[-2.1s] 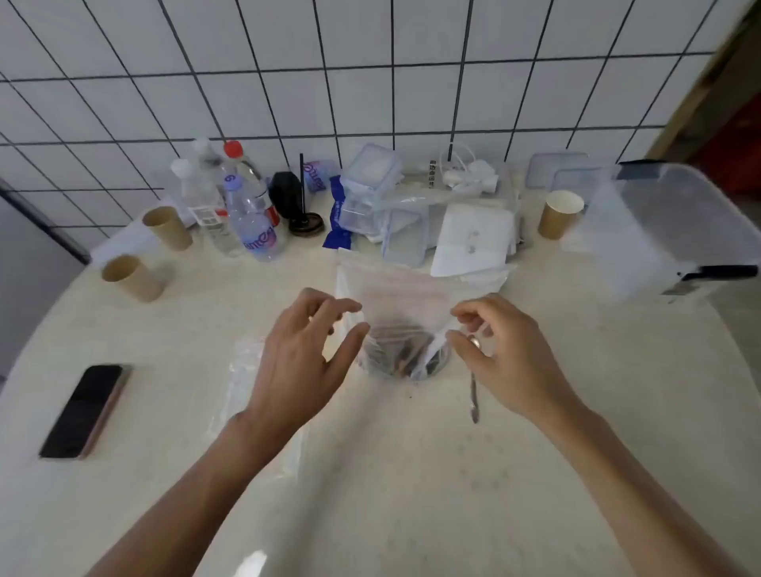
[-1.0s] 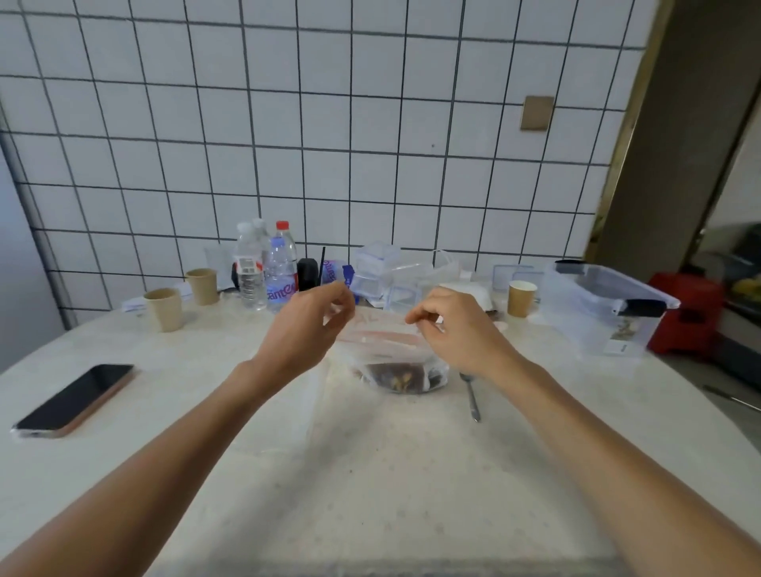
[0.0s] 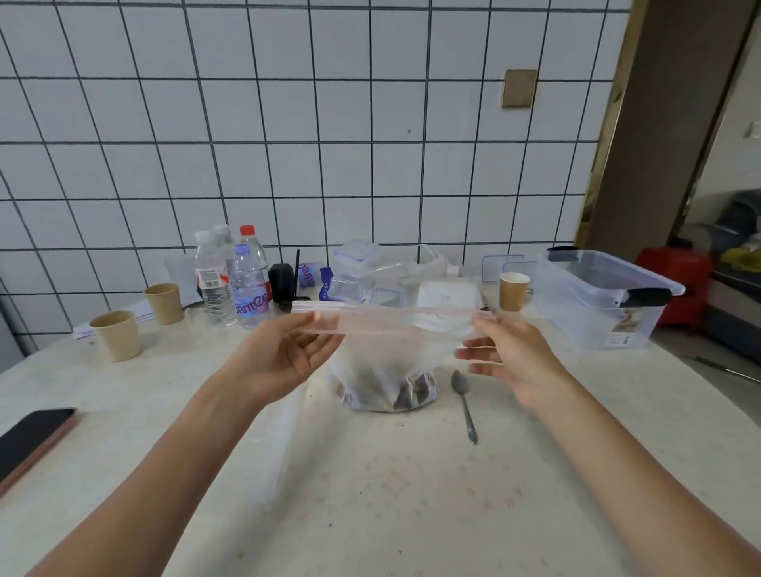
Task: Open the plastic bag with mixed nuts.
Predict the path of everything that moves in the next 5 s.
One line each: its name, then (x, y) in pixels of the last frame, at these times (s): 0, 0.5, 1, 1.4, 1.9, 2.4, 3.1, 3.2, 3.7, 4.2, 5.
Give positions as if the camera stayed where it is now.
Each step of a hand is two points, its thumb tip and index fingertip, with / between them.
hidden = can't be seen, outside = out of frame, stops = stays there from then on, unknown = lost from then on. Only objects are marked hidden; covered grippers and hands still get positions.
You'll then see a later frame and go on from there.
large frosted bag of mixed nuts: (386, 360) (385, 363) (387, 370) (389, 373) (389, 380) (390, 373) (384, 380) (383, 377) (386, 390) (391, 395) (393, 408)
left hand: (322, 318)/(332, 320) (321, 324)/(327, 330) (331, 345)/(342, 348) (329, 357)/(346, 348) (330, 348)/(305, 368) (326, 376)/(334, 374) (311, 354)/(330, 370) (309, 349)/(327, 368) (334, 359)/(339, 364) (329, 358)/(361, 361) (336, 401)/(341, 405)
right hand: (475, 317)/(469, 323) (445, 324)/(434, 329) (452, 328)/(458, 341) (460, 342)/(465, 354) (437, 353)/(452, 363) (461, 374)/(450, 370) (446, 359)/(436, 355) (443, 354)/(432, 359) (450, 355)/(437, 353) (447, 376)/(445, 376) (444, 419)/(439, 413)

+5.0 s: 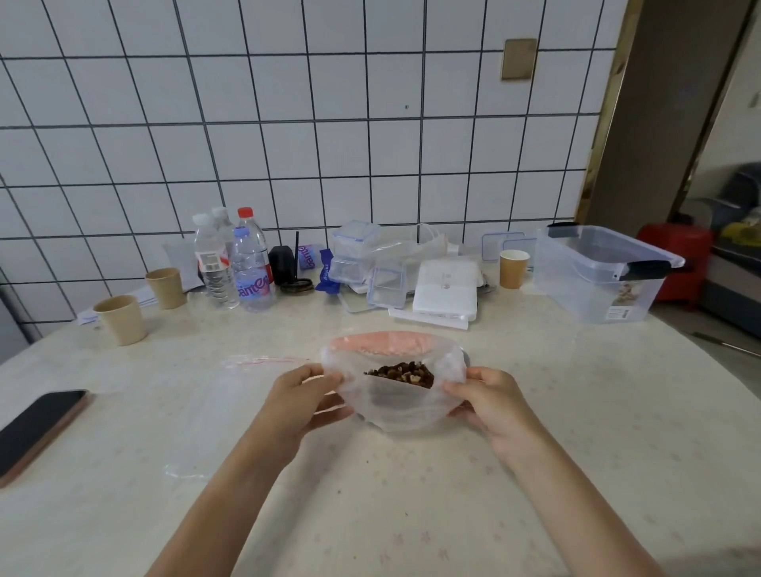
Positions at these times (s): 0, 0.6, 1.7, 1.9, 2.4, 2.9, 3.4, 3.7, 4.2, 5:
large frosted bag of mixed nuts: (397, 382) (391, 383) (390, 405) (391, 405) (389, 426) (384, 376) (378, 353) stops
small clear zip bag: (234, 413) (234, 413) (234, 413) (234, 413) (234, 413) (234, 413) (234, 413) (234, 413) (259, 424) (381, 374)
left hand: (342, 376)/(347, 380) (340, 366)/(346, 375) (335, 352)/(325, 368) (363, 380)/(362, 370) (358, 454)/(351, 391) (357, 398)/(345, 347) (354, 364)/(346, 334) (277, 360)/(275, 361) (236, 396)/(236, 399) (339, 299)/(321, 296)
right hand: (447, 392)/(443, 386) (441, 383)/(430, 369) (435, 368)/(443, 390) (420, 380)/(437, 365) (419, 448)/(433, 404) (410, 399)/(424, 369) (407, 361)/(415, 337) (387, 388)/(386, 381) (379, 423)/(376, 418) (405, 344)/(391, 343)

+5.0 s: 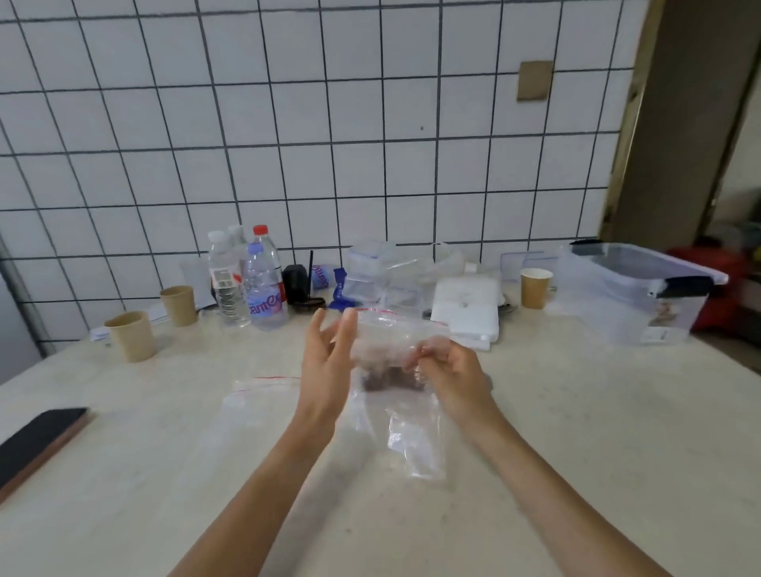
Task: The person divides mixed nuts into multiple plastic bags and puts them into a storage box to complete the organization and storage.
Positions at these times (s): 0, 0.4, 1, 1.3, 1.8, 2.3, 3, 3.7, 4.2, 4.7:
small clear zip bag: (398, 390) (386, 432) (396, 404) (393, 400) (397, 378) (393, 379) (399, 370) (393, 374) (401, 366) (403, 375)
left hand: (352, 311)/(333, 310) (380, 356)/(367, 354) (351, 348)/(343, 355) (345, 353)/(356, 351) (365, 360)/(365, 365) (373, 364)/(364, 369) (373, 359)/(383, 356) (369, 363)/(359, 375) (377, 365)/(380, 359) (372, 355)/(386, 358)
right hand: (422, 363)/(408, 361) (371, 419)/(390, 373) (432, 367)/(429, 360) (427, 367)/(434, 366) (452, 360)/(461, 373) (430, 369)/(438, 378) (445, 345)/(437, 345) (421, 371)/(430, 375) (444, 358)/(438, 352) (445, 357)/(456, 367)

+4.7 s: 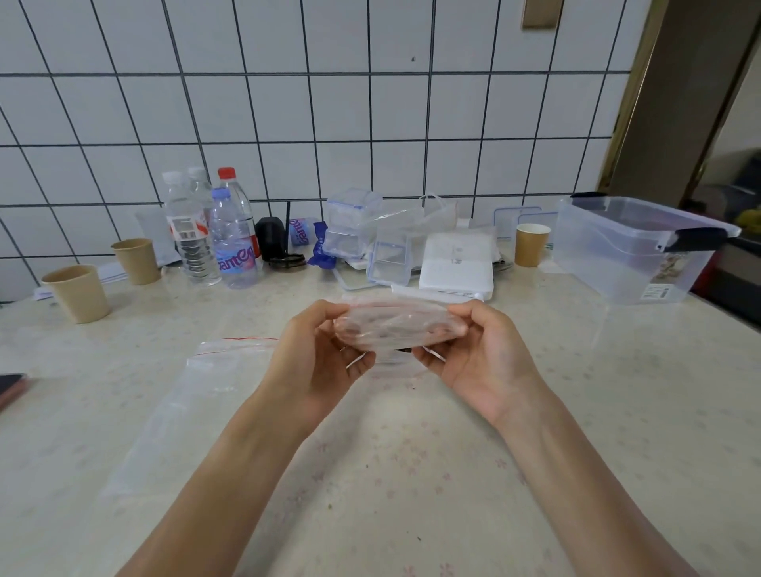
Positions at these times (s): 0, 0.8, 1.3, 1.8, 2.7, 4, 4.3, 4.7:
small clear zip bag: (398, 326) (389, 329) (397, 319) (400, 330) (390, 347) (391, 385) (389, 387) (387, 394)
left hand: (356, 310)/(373, 313) (344, 325)/(337, 328) (360, 317)/(373, 319) (355, 327)/(370, 324) (371, 336)/(344, 327) (387, 395)/(366, 358) (382, 399)/(358, 370) (356, 399)/(353, 399)
right hand: (441, 312)/(455, 323) (435, 329)/(443, 324) (436, 311)/(424, 313) (443, 318)/(461, 334) (423, 341)/(427, 351) (424, 377)/(396, 376) (419, 379)/(396, 370) (419, 396)/(404, 395)

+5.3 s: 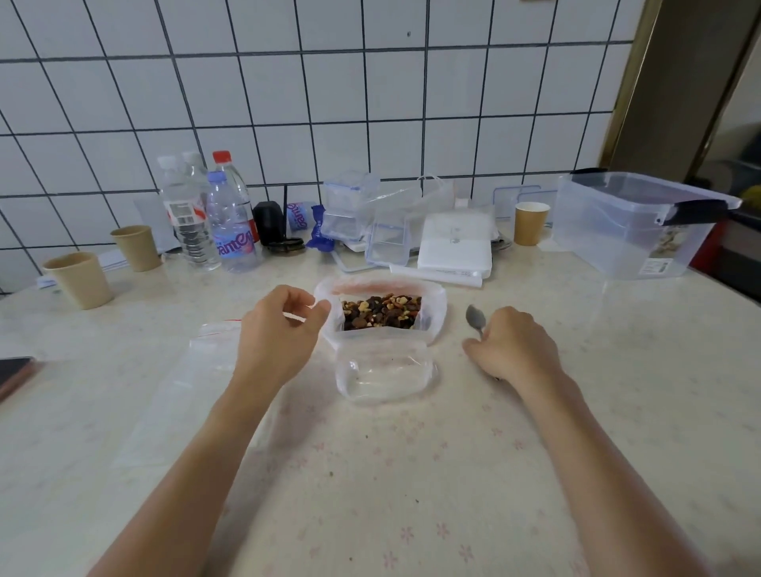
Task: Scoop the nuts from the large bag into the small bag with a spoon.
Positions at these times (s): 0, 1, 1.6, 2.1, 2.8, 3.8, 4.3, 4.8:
metal spoon: (479, 326) (436, 309) (419, 291) (412, 298) (422, 299) (421, 306) (418, 330) (420, 295)
left hand: (325, 296)/(312, 303) (340, 292)/(337, 298) (330, 281)/(336, 276) (333, 281)/(341, 276) (329, 281)/(342, 276) (365, 345)/(364, 349) (355, 353)/(358, 365) (351, 318)/(340, 345)
right hand: (476, 335)/(490, 340) (455, 301)/(453, 308) (426, 271)/(417, 294) (413, 291)/(404, 302) (421, 292)/(409, 300) (444, 270)/(436, 294) (435, 296)/(425, 326) (447, 256)/(428, 292)

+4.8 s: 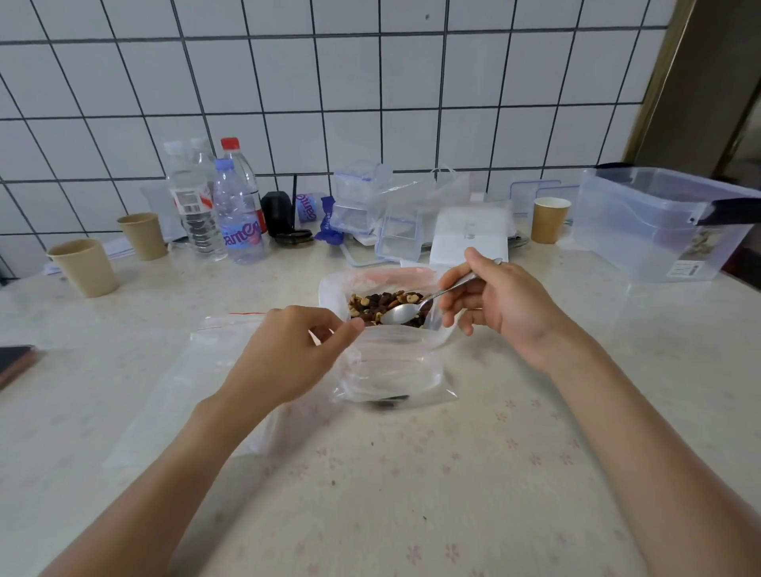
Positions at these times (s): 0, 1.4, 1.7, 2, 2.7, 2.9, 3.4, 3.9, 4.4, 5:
metal spoon: (434, 295) (411, 310) (416, 301) (426, 293) (450, 326) (446, 312) (442, 299) (417, 314) (417, 316) (427, 293)
left hand: (359, 317)/(346, 345) (346, 307)/(346, 284) (346, 303)/(340, 285) (343, 304)/(319, 317) (366, 336)/(364, 353) (364, 342)/(359, 355) (338, 296)/(314, 318) (356, 337)/(343, 319) (353, 322)/(353, 301) (344, 302)/(323, 308)
right hand: (463, 253)/(442, 291) (435, 297)/(417, 311) (444, 285)/(419, 299) (469, 259)/(442, 284) (458, 245)/(456, 303) (479, 226)/(466, 283) (479, 250)/(458, 289) (431, 287)/(415, 311) (439, 293)/(419, 314) (467, 267)/(438, 287)

